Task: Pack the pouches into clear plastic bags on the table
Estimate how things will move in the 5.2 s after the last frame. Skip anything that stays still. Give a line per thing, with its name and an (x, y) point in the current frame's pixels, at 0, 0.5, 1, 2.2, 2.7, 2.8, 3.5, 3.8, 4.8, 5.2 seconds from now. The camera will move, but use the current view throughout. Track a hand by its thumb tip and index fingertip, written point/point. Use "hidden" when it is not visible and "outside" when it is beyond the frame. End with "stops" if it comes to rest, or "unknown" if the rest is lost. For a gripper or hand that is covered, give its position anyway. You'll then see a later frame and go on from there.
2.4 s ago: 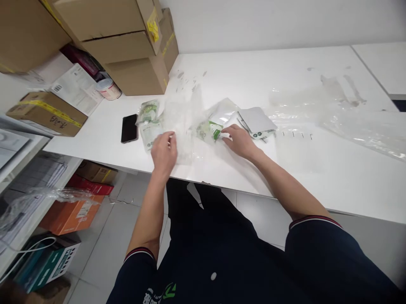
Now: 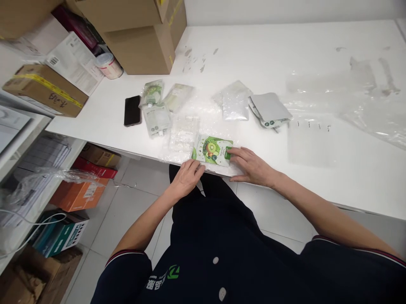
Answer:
green printed spout pouch: (214, 150) (218, 152) (217, 132) (216, 132) (215, 124) (215, 121) (207, 119) (193, 97) stops
clear plastic bag: (200, 139) (199, 134) (197, 128) (198, 135) (207, 124) (212, 121) (205, 117) (193, 95) stops
clear plastic bag: (376, 121) (376, 121) (376, 121) (376, 121) (376, 121) (376, 121) (376, 121) (376, 121) outside (250, 135)
left hand: (198, 172)/(204, 167) (201, 156)/(205, 158) (208, 144)/(212, 130) (203, 147)/(212, 133) (198, 124)/(201, 113) (205, 122)/(208, 111) (205, 115)/(195, 108) (200, 127)/(198, 117) (213, 129)/(215, 122) (216, 124)/(219, 123)
right hand: (230, 181)/(226, 161) (234, 158)/(224, 153) (223, 126)/(233, 131) (222, 142)/(220, 126) (228, 141)/(225, 124) (226, 140)/(225, 123) (211, 108)/(208, 109) (189, 93)/(193, 92) (397, 90)/(380, 99) (277, 99)/(255, 114)

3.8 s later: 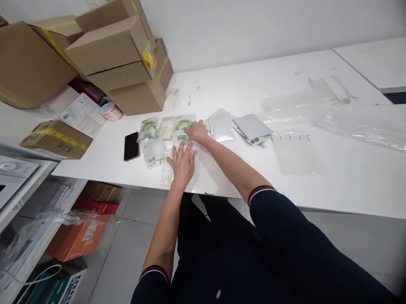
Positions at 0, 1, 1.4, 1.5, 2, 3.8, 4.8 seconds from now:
silver foil pouch: (252, 127) (252, 127) (252, 127) (252, 127) (252, 127) (249, 124) (230, 183)
clear plastic bag: (362, 128) (348, 93) (229, 164) (223, 166) (220, 176) (216, 172) (222, 181)
left hand: (193, 153)/(191, 144) (204, 154)/(206, 148) (204, 153)/(207, 150) (204, 154)/(206, 152) (218, 159)/(190, 136) (200, 194)/(200, 205) (228, 204)/(230, 209)
right hand: (180, 126)/(184, 124) (346, 106)/(337, 113) (249, 127)/(236, 138) (245, 128)/(231, 140) (223, 139)/(200, 152) (250, 129)/(255, 122) (234, 180)/(230, 169)

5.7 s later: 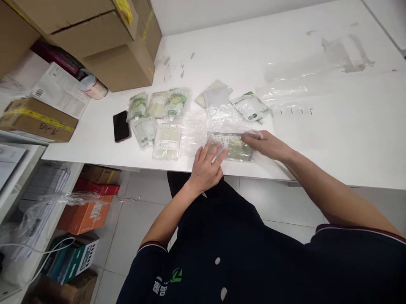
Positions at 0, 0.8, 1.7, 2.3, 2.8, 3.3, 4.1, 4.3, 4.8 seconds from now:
silver foil pouch: (230, 146) (228, 147) (219, 140) (220, 156) (200, 135) (191, 115) stops
clear plastic bag: (219, 131) (215, 133) (206, 139) (213, 157) (197, 135) (190, 114) stops
clear plastic bag: (298, 68) (298, 68) (298, 68) (298, 68) (298, 68) (298, 68) (276, 63) (244, 84) (210, 97)
left hand: (219, 166)/(227, 151) (212, 159)/(221, 147) (201, 156)/(216, 145) (203, 144)/(210, 134) (197, 143)/(193, 130) (199, 139)/(201, 131) (197, 139)/(199, 130) (205, 133)/(199, 119) (200, 141)/(174, 128)
right hand: (241, 137)/(245, 146) (242, 156)/(231, 147) (216, 141)/(219, 126) (228, 151)/(221, 146) (206, 128)/(214, 127) (196, 107)/(207, 108) (289, 58)/(282, 59) (269, 83)/(269, 87) (237, 76)/(243, 80)

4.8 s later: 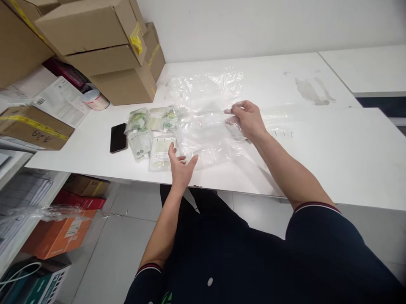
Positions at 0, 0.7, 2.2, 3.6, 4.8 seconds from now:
green printed spout pouch: (240, 125) (241, 122) (213, 166) (212, 157) (209, 156)
clear plastic bag: (206, 118) (209, 145) (206, 154) (205, 148) (203, 155)
left hand: (196, 156)/(172, 142) (197, 169)/(192, 158) (194, 178)/(204, 174) (195, 163)/(203, 154) (197, 168)/(206, 160)
right hand: (229, 103)/(234, 106) (250, 133)/(247, 130) (226, 191)/(218, 167) (221, 148)/(224, 139) (224, 148)/(226, 153)

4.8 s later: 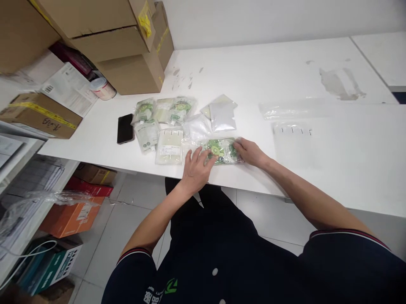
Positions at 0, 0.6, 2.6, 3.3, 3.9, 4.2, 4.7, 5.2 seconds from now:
green printed spout pouch: (221, 151) (218, 155) (207, 146) (203, 145) stops
clear plastic bag: (214, 150) (211, 155) (207, 145) (203, 144) stops
clear plastic bag: (292, 110) (292, 110) (292, 110) (276, 121) (252, 137) (252, 152) (263, 158) (262, 133)
left hand: (205, 163)/(215, 155) (212, 170)/(219, 161) (219, 163)/(208, 148) (212, 159)/(206, 145) (233, 138)/(233, 127) (251, 141)/(255, 129) (259, 145)/(270, 139) (249, 179)/(252, 182)
right hand: (234, 143)/(236, 149) (212, 147)/(219, 143) (205, 135)/(208, 133) unknown

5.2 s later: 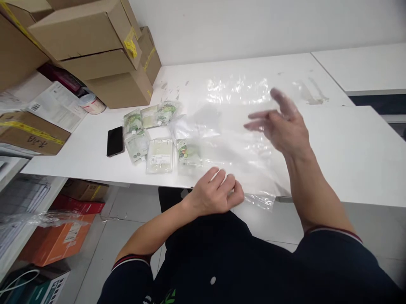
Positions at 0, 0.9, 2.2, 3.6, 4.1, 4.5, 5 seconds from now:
clear plastic bag: (235, 139) (184, 138) (231, 149) (232, 144) (227, 143) (229, 153) (224, 138)
silver foil pouch: (208, 122) (220, 113) (233, 162) (233, 151) (234, 149) (238, 153) (230, 139)
left hand: (232, 181)/(235, 184) (195, 153)/(201, 154) (219, 172)/(225, 169) (221, 135)/(222, 138) (216, 157)/(226, 148) (210, 148)/(218, 151) (216, 155)/(228, 146)
right hand: (263, 113)/(263, 92) (231, 114)/(229, 113) (240, 147)/(235, 145) (240, 139)/(240, 142) (237, 138)/(232, 140) (246, 160)/(237, 151) (237, 142)/(243, 141)

